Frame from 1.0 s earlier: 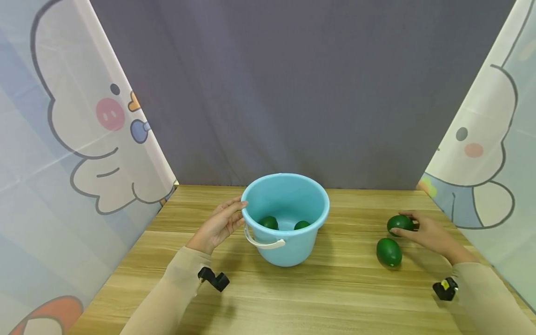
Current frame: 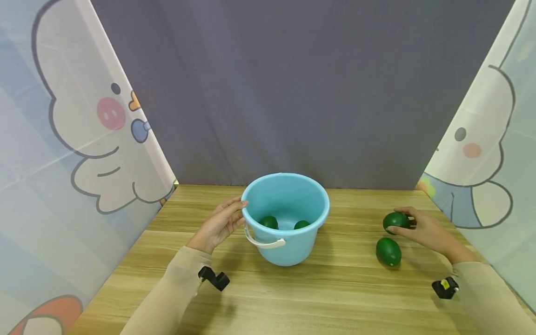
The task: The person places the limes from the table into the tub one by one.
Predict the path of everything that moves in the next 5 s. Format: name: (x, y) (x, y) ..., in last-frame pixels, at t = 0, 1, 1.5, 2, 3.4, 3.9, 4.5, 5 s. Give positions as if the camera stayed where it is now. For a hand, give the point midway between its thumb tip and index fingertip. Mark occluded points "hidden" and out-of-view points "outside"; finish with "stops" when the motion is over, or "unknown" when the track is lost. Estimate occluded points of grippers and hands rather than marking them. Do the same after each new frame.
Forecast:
green lime: (396, 222) (385, 215) (374, 210) (367, 207) (350, 194) (342, 190) (332, 187) (323, 186)
right hand: (398, 222) (386, 215) (375, 211) (367, 209) (350, 196) (342, 191) (332, 188) (322, 188)

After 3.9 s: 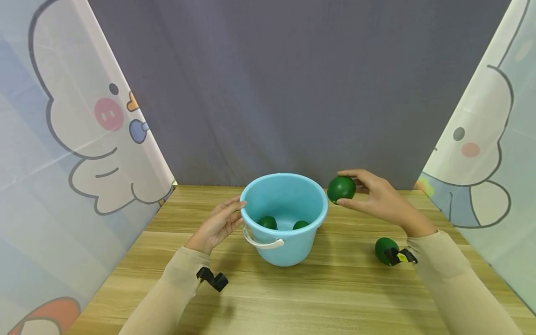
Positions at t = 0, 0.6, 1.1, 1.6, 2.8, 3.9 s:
green lime: (342, 190) (331, 187) (322, 186) (315, 188) (304, 194) (285, 227)
right hand: (341, 191) (332, 188) (321, 188) (314, 189) (302, 196) (316, 195)

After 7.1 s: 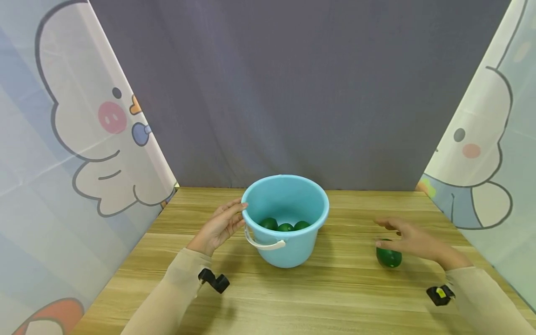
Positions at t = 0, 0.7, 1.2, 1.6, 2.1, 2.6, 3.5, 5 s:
green lime: (389, 254) (389, 254) (388, 253) (387, 253) (386, 253) (384, 245) (379, 234) (366, 216)
right hand: (381, 235) (385, 247) (385, 251) (386, 252) (384, 252) (381, 245) (378, 234) (363, 217)

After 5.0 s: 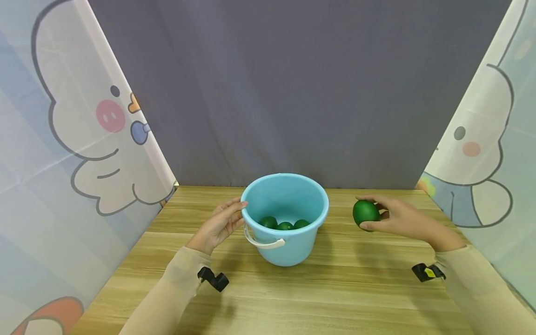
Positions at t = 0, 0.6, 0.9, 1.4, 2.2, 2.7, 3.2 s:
green lime: (366, 215) (360, 207) (357, 203) (350, 196) (338, 187) (328, 185) (320, 183)
right hand: (362, 215) (356, 209) (354, 205) (347, 195) (334, 188) (325, 186) (315, 183)

